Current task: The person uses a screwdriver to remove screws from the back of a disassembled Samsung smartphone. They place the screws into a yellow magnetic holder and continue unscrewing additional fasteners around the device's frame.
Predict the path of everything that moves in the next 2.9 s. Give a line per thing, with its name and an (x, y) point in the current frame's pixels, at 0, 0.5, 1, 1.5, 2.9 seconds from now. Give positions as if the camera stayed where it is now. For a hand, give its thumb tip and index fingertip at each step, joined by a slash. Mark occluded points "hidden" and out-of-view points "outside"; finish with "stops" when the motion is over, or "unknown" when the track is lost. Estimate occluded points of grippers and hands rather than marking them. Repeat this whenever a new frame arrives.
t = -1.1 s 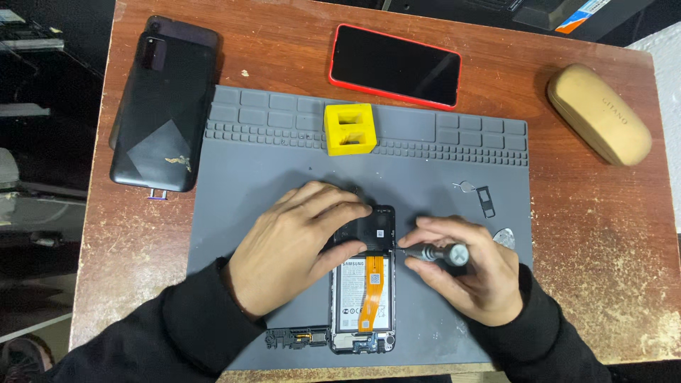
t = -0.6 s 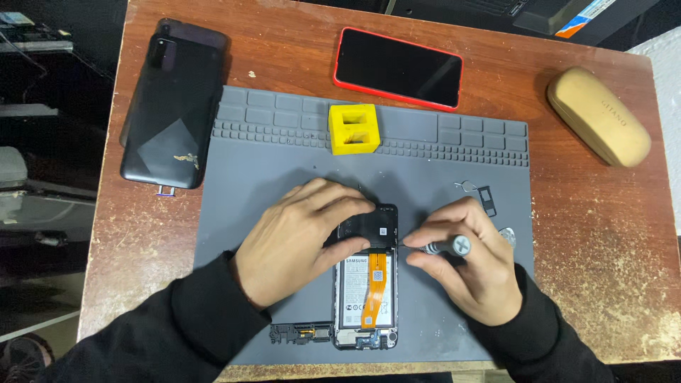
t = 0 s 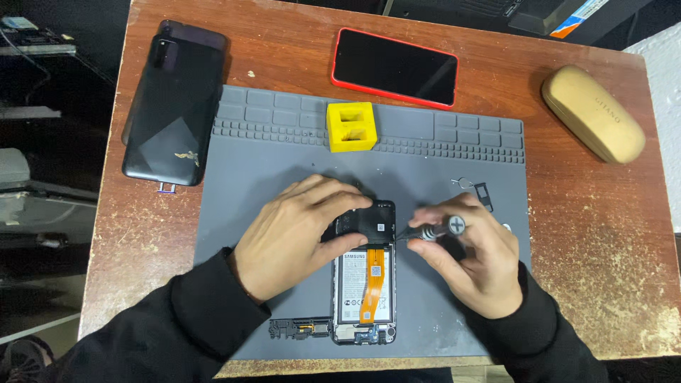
right hand: (410, 245)/(420, 223) (407, 250)/(418, 227) (411, 249)/(427, 223) (429, 241)/(421, 224) (425, 238)/(423, 219)

